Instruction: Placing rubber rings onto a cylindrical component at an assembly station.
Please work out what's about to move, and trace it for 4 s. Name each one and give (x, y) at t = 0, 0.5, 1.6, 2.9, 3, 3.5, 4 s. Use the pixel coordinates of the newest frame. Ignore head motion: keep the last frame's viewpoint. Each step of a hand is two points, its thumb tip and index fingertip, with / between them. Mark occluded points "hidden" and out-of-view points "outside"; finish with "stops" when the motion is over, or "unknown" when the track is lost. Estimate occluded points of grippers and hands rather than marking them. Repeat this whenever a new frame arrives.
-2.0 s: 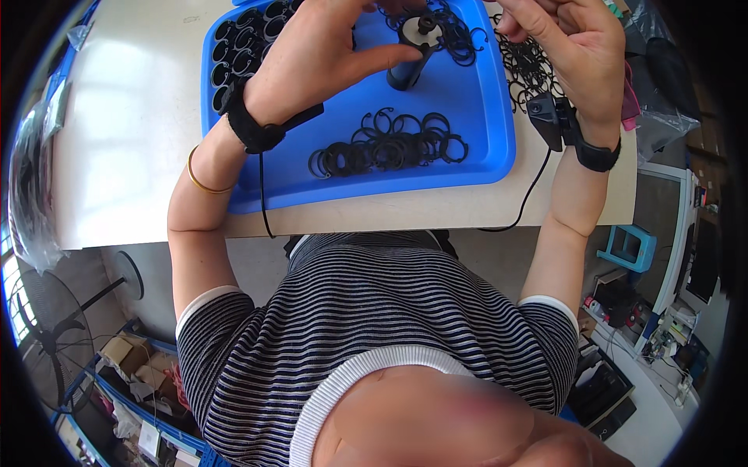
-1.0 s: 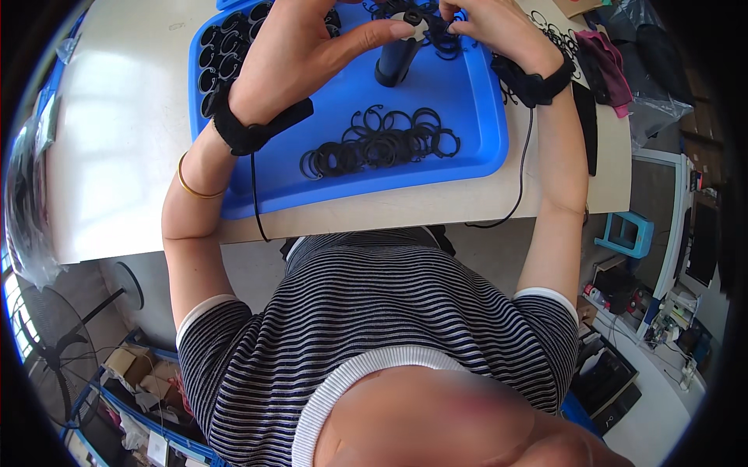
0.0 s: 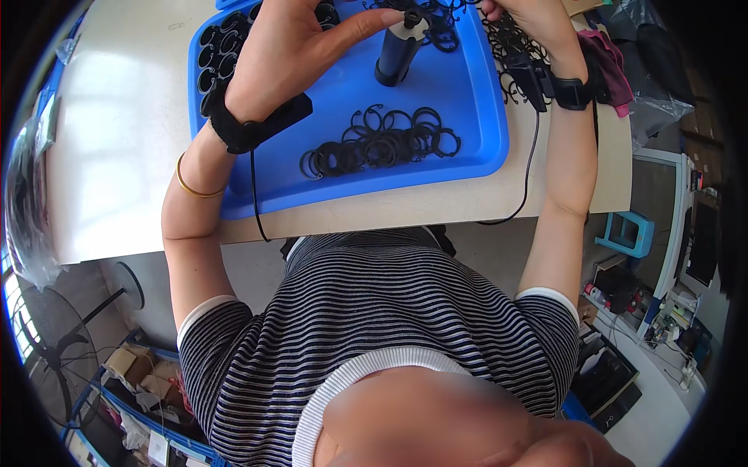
left hand: (387, 19)/outside (380, 13)/outside outside outside outside outside outside

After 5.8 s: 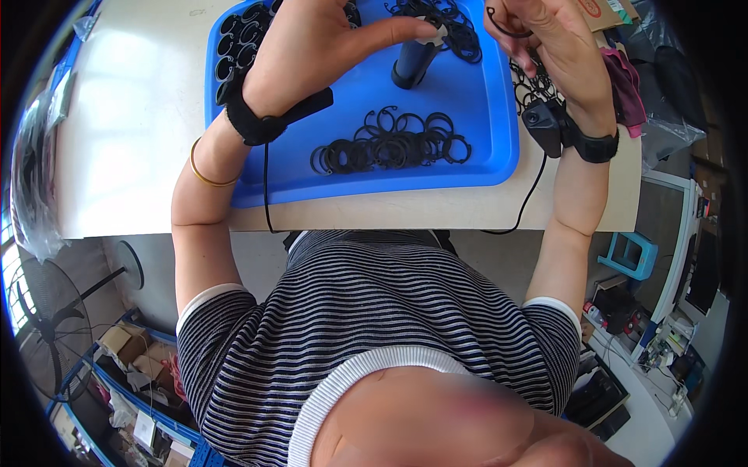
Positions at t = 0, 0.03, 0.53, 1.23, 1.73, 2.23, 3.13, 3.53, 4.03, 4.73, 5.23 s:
black open ring: (510, 18) (509, 19) (467, 64) (454, 13) (442, 53) (409, 11) hidden hidden hidden hidden hidden
small bunch of black rings: hidden hidden hidden hidden hidden hidden (467, 41) (477, 30) (488, 10) (455, 11) (453, 15)
left hand: (425, 32)/outside (424, 32)/outside (435, 43)/(441, 22) (430, 17)/(426, 1) (431, 42)/(441, 24) (419, 40)/outside (412, 43)/outside (421, 54)/outside (408, 9)/outside (417, 15)/(420, 9) (419, 12)/(422, 12)
right hand: outside outside outside (478, 13)/(476, 28) (461, 34)/(458, 32) outside (471, 47)/(474, 25) (476, 31)/(482, 20) outside (481, 4)/outside (471, 10)/outside

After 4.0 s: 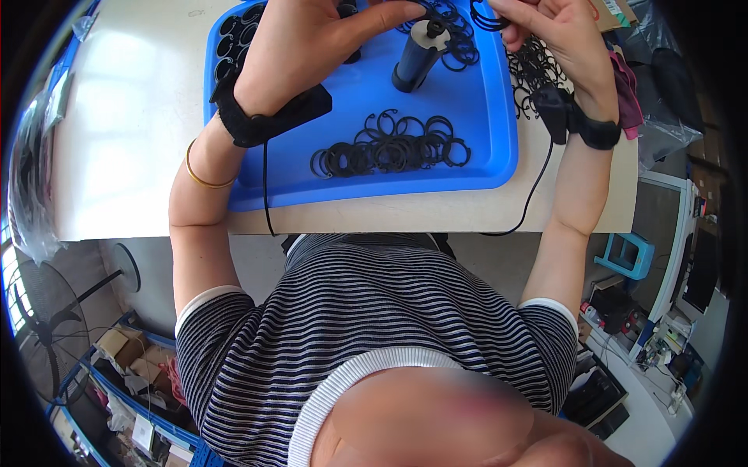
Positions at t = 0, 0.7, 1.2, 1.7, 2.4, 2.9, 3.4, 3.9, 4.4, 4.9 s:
small bunch of black rings: (490, 14) (457, 15) (456, 19) (453, 19) (459, 20) (462, 22) (487, 50) (485, 65) (494, 58) (539, 37)
black open ring: hidden hidden hidden hidden hidden hidden (438, 3) (431, 52) (451, 45) (429, 27)
left hand: (411, 12)/outside (420, 19)/(423, 13) (422, 15)/(425, 16) (415, 7)/(417, 10) (418, 3)/(422, 9) outside/(415, 9) outside (431, 24)/outside (446, 69)/(492, 20) (427, 52)/outside
right hand: (490, 1)/outside (483, 9)/outside (473, 15)/outside (471, 11)/outside (472, 7)/outside (476, 10)/outside (492, 32)/outside (481, 45)/(464, 31) (477, 32)/(469, 28) (531, 4)/(526, 0)

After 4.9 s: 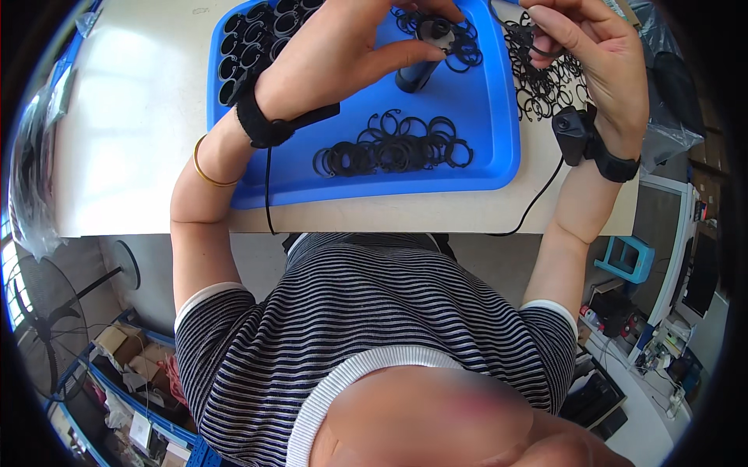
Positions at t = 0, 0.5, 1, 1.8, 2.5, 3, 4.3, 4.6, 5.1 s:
small bunch of black rings: (542, 39) (532, 40) (494, 54) (487, 76) (496, 79) (503, 61) (501, 54) (501, 54) (540, 41)
black open ring: (510, 11) (496, 17) (460, 31) (427, 53) (443, 36) (434, 17) hidden hidden hidden
left hand: (431, 52)/outside (423, 56)/outside (434, 45)/outside (427, 27)/outside (438, 47)/(456, 9) (428, 50)/outside (418, 46)/outside (416, 45)/outside (427, 76)/(462, 20)
right hand: (534, 6)/(530, 2) (520, 8)/(515, 5) (484, 29)/(484, 8) (461, 38)/(460, 38) (458, 39)/(448, 37) (470, 21)/(468, 17) (478, 10)/(475, 8) (475, 10)/(475, 9) outside

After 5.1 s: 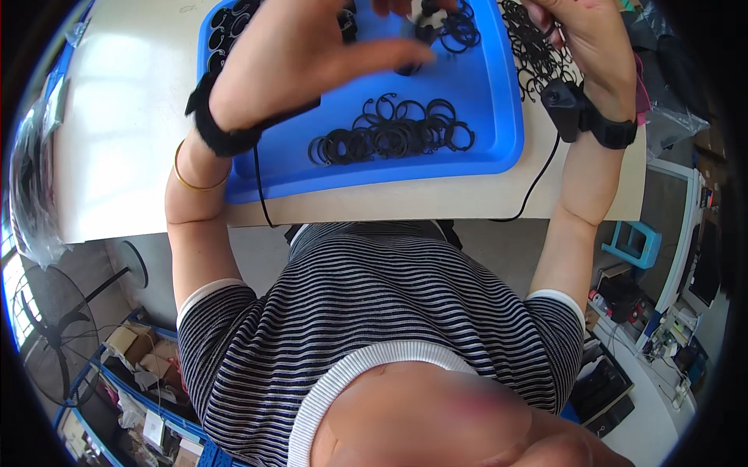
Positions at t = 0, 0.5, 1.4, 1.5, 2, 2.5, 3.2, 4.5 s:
small bunch of black rings: (538, 16) (502, 35) (461, 1) (460, 3) hidden hidden hidden hidden
left hand: (417, 57)/outside (422, 78)/(441, 55) (420, 0)/outside (420, 6)/outside (404, 23)/outside (403, 29)/outside outside outside
right hand: outside outside (490, 0)/outside outside (470, 35)/(459, 1) (468, 35)/(469, 14) (462, 8)/(466, 0) outside

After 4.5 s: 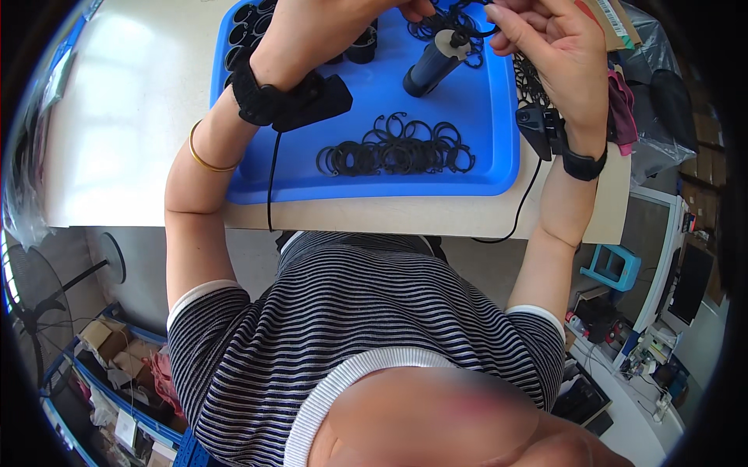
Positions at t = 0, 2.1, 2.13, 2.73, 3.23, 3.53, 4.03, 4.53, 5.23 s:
small bunch of black rings: (465, 16) (515, 36) (520, 36) (521, 42) (507, 43) (481, 46) (477, 32) (473, 22) (491, 44)
left hand: outside (458, 49)/outside (455, 48)/outside (437, 58)/outside (451, 42)/outside (453, 37)/outside (448, 24)/outside (440, 1)/outside (454, 31)/outside
right hand: (495, 6)/outside (515, 27)/(515, 22) (526, 23)/(526, 19) (534, 28)/(533, 23) (519, 26)/(516, 10) (501, 31)/(495, 14) (508, 19)/(509, 12) (520, 14)/(513, 8) (504, 28)/(502, 30)

